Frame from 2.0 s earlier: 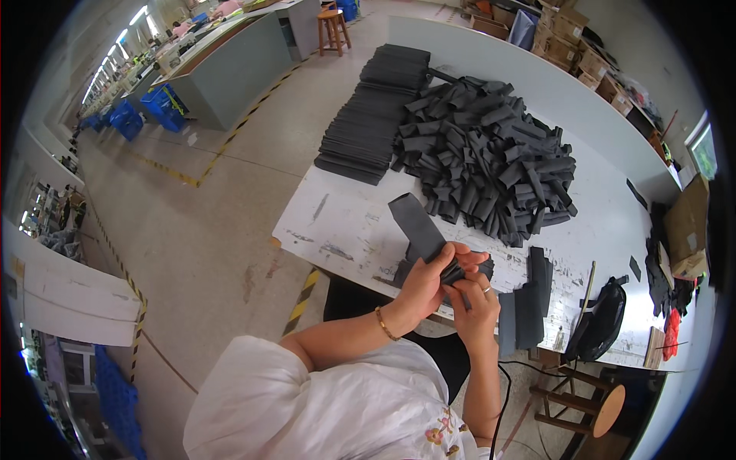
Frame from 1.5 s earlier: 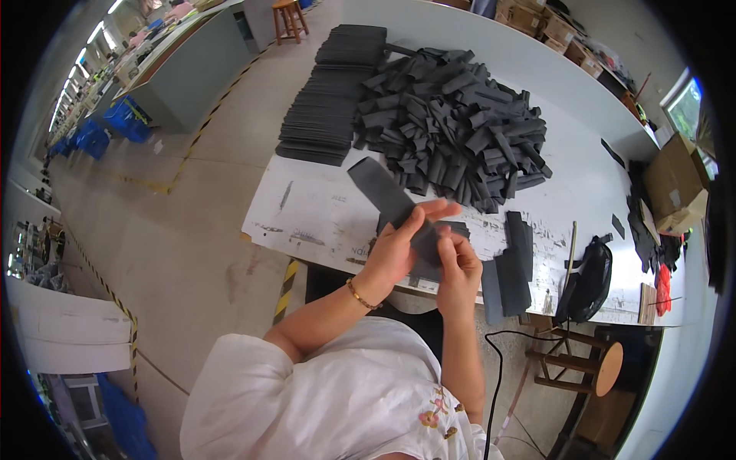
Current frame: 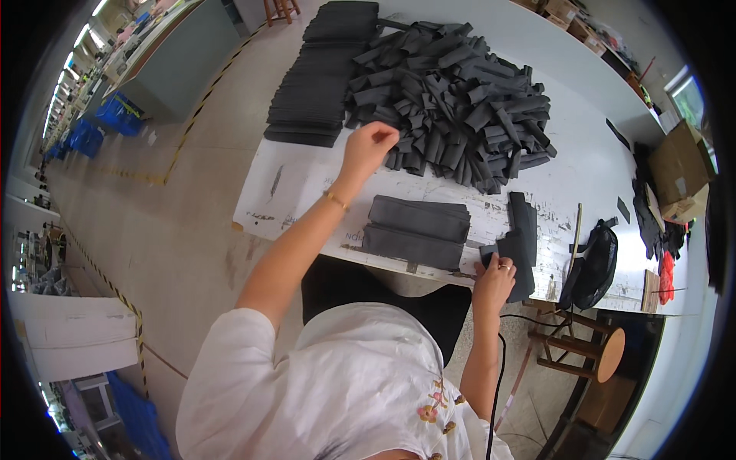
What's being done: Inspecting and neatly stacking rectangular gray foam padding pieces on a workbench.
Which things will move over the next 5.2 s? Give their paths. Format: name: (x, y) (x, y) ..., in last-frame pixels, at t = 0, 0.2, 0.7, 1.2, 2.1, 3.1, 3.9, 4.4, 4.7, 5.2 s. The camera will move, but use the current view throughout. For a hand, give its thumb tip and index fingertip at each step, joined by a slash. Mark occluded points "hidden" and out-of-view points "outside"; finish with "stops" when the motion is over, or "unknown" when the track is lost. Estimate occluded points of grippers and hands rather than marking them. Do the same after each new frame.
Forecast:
gray fabric sleeve: hidden hidden (435, 139) (413, 173) (423, 219) (358, 218) (358, 232) (395, 246) (402, 261) (400, 263)
dark flat insert strip: hidden hidden (508, 249) (458, 238) (450, 227) (442, 240) hidden hidden hidden hidden
dark flat insert strip: (489, 258) (484, 255) (495, 299) stops
left hand: (396, 137)/(394, 136) (428, 131)/(420, 134) (425, 133)/(425, 135) (407, 153)/(413, 155) (436, 194)/(439, 174) (421, 184)/(439, 181) (424, 200)/(444, 197) (409, 183)/(436, 177) (361, 175)/(376, 171) (387, 224)/(383, 219)
right hand: (486, 263)/(498, 257) (480, 261)/(485, 260) (509, 250)/(511, 244) (449, 249)/(466, 226) (441, 227)/(460, 199) (438, 247)/(447, 239) (432, 249)/(439, 243) (442, 230)/(446, 213) (442, 234)/(450, 231) (454, 247)/(460, 246)

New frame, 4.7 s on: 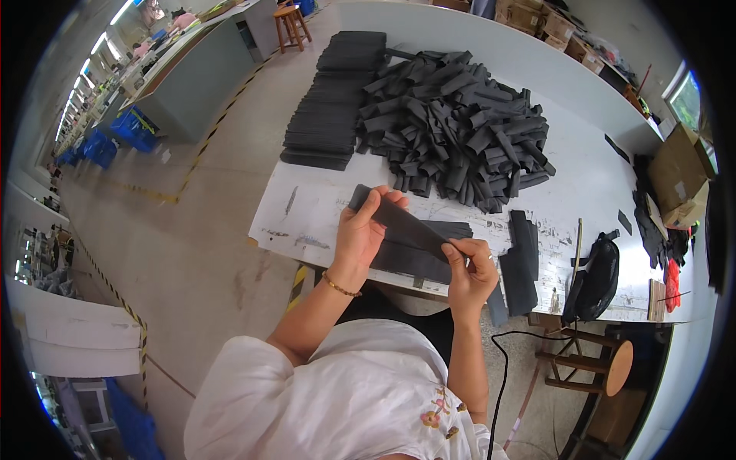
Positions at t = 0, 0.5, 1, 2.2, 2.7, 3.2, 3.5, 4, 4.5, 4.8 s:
gray fabric sleeve: (406, 227) (412, 255) (409, 257) (420, 262) stops
gray fabric sleeve: hidden hidden hidden (407, 142) (433, 156) (448, 176) (446, 177) (415, 182) (409, 191) (411, 194)
dark flat insert strip: hidden hidden hidden (497, 246) (475, 238) (477, 227) (478, 236) (454, 245) (454, 243) hidden
left hand: (371, 192)/(385, 190) (394, 239)/(391, 234) (385, 237)/(378, 231) (408, 154)/(413, 153) (446, 170)/(445, 165) (462, 195)/(457, 184) (471, 216)/(457, 184) (460, 209)/(476, 213) (454, 214)/(469, 210) (438, 196)/(455, 189)
right hand: (445, 246)/(452, 243) (458, 262)/(463, 260) (458, 264)/(471, 259) (500, 247)/(510, 242) (472, 249)/(485, 227) (477, 236)/(483, 220) (469, 231)/(483, 211) (444, 247)/(459, 230) (451, 257)/(460, 248) (456, 254)/(464, 253)

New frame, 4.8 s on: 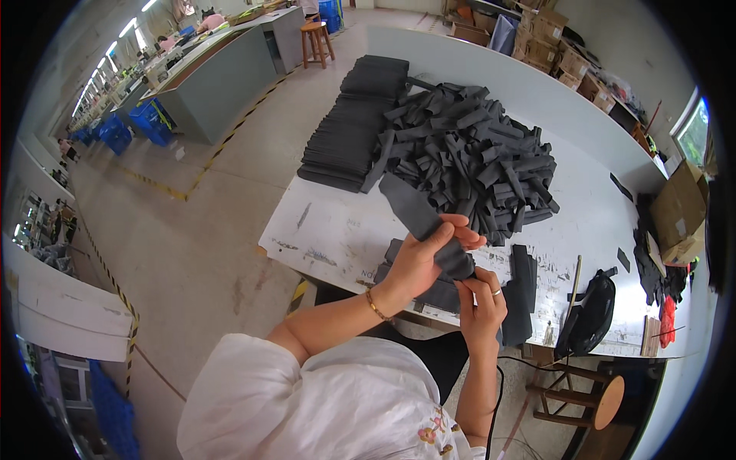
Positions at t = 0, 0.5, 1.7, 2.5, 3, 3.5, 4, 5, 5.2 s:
gray fabric sleeve: (423, 222) (422, 231) (457, 249) (446, 258) (429, 256) stops
gray fabric sleeve: (378, 160) (378, 160) (378, 160) (378, 160) (378, 160) (382, 150) (388, 174) (400, 194) (408, 200)
dark flat insert strip: hidden hidden hidden hidden hidden (486, 306) (505, 298) (445, 260) (442, 251)
left hand: (448, 226)/(465, 220) (449, 242)/(465, 236) (398, 216)/(409, 209) (412, 242)/(418, 239) (404, 238)/(400, 232) (379, 161)/(370, 154) (392, 177)/(395, 173) (409, 198)/(413, 188) (417, 204)/(421, 196)
right hand: (459, 282)/(467, 282) (457, 280)/(465, 281) (489, 274)/(489, 279) (481, 283)/(484, 286) (469, 270)/(478, 269) (484, 314)/(495, 310) (511, 307)/(512, 302) (444, 281)/(457, 258) (449, 267)/(454, 247)

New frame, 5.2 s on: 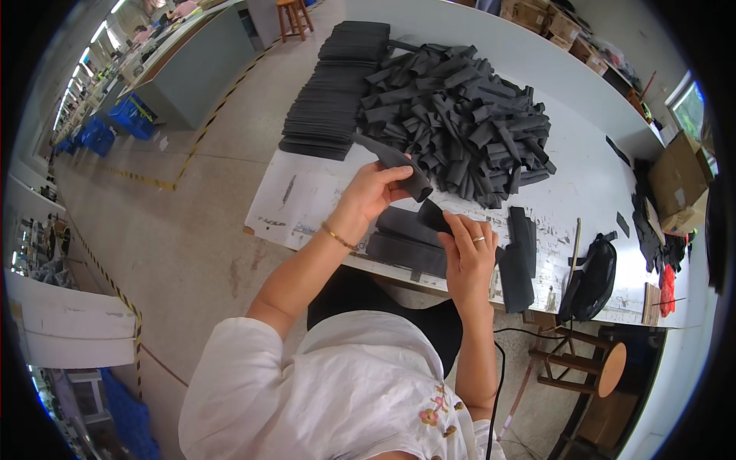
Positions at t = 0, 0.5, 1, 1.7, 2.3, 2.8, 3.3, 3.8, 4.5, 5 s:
gray fabric sleeve: (396, 164) (407, 174) (396, 168) (390, 186) (390, 195) (392, 192) (402, 203) (416, 212) (414, 255) (419, 257)
dark flat insert strip: (436, 219) (448, 214) (437, 241) (436, 245) hidden hidden hidden hidden hidden hidden
left hand: (406, 169)/(410, 160) (422, 181)/(425, 165) (431, 187)/(444, 188) (425, 200)/(441, 197) (414, 196)/(435, 196) (413, 190)/(435, 188) (401, 191)/(425, 184) (385, 180)/(400, 177) (387, 240)/(382, 230) (396, 184)/(394, 176)
right hand: (445, 235)/(448, 213) (460, 227)/(460, 212) (426, 249)/(444, 224) (435, 249)/(440, 240) (432, 245)/(437, 244) (427, 236)/(437, 235) (454, 227)/(449, 228) (453, 234)/(459, 241) (449, 267)/(465, 261) (497, 279)/(511, 271)

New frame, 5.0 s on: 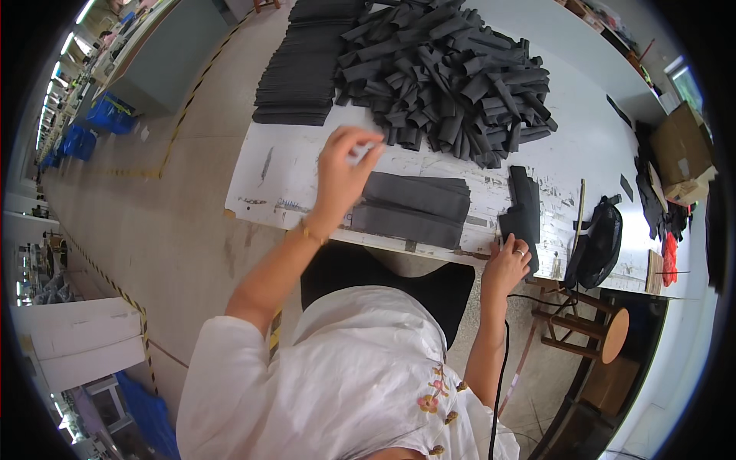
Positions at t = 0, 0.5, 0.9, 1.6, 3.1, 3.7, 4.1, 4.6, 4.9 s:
gray fabric sleeve: hidden (433, 69) (431, 80) (438, 118) (446, 148) (399, 137) (385, 159) (372, 169) (371, 171)
dark flat insert strip: hidden hidden (518, 222) (461, 190) (470, 186) (451, 203) (457, 226) hidden hidden
dark flat insert strip: hidden (513, 232) (511, 271) stops
left hand: (381, 148)/(377, 139) (447, 90)/(435, 99) (419, 90)/(423, 91) (425, 109)/(429, 111) (451, 143)/(448, 142) (460, 161)/(467, 154) (434, 152)/(453, 154) (429, 150)/(450, 150) (435, 166)/(453, 165)
right hand: (498, 244)/(514, 235) (503, 244)/(505, 244) (526, 223)/(534, 217) (459, 208)/(478, 182) (477, 204)/(483, 185) (433, 202)/(459, 177) (446, 221)/(459, 208) (453, 212)/(459, 210) (447, 211)/(453, 208)

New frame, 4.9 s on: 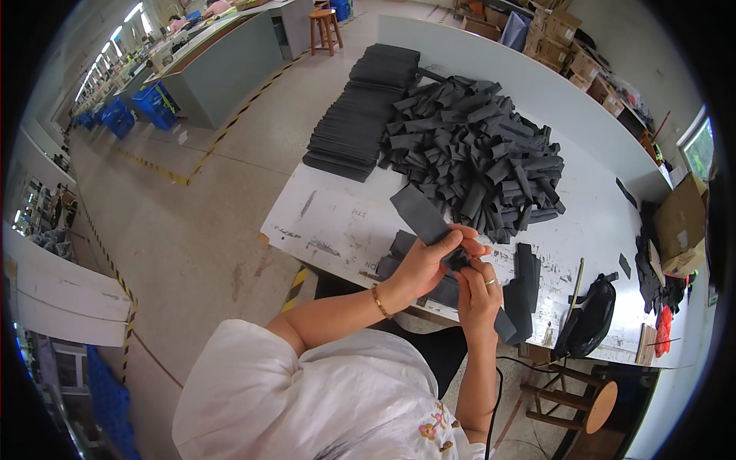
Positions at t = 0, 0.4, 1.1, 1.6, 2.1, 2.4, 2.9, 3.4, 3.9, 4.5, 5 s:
gray fabric sleeve: (427, 223) (434, 225) (483, 255) (440, 254) (456, 257) stops
gray fabric sleeve: hidden hidden hidden hidden hidden hidden (444, 179) (451, 199) (481, 240) (471, 243) (441, 227)
dark flat insert strip: (504, 324) (504, 324) (504, 324) (504, 324) (487, 302) stops
dark flat insert strip: hidden hidden hidden hidden hidden hidden hidden (509, 276) (489, 286) (494, 306) (464, 254)
left hand: (457, 233)/(472, 234) (457, 228)/(476, 231) (420, 211)/(428, 210) (416, 231)/(416, 224) (454, 186)/(450, 184) (477, 198)/(467, 188) (444, 175)/(447, 180) (451, 196)/(456, 196) (486, 303)/(498, 267) (472, 323)/(495, 287) (463, 254)/(470, 229)
right hand: (460, 272)/(465, 270) (457, 274)/(464, 271) (486, 270)/(486, 276) (474, 256)/(479, 258) (487, 315)/(498, 305) (481, 319)/(486, 312) (482, 313)/(483, 313) (515, 284)/(518, 280) (495, 290)/(493, 287) (513, 306)/(512, 302) (474, 283)/(498, 274)

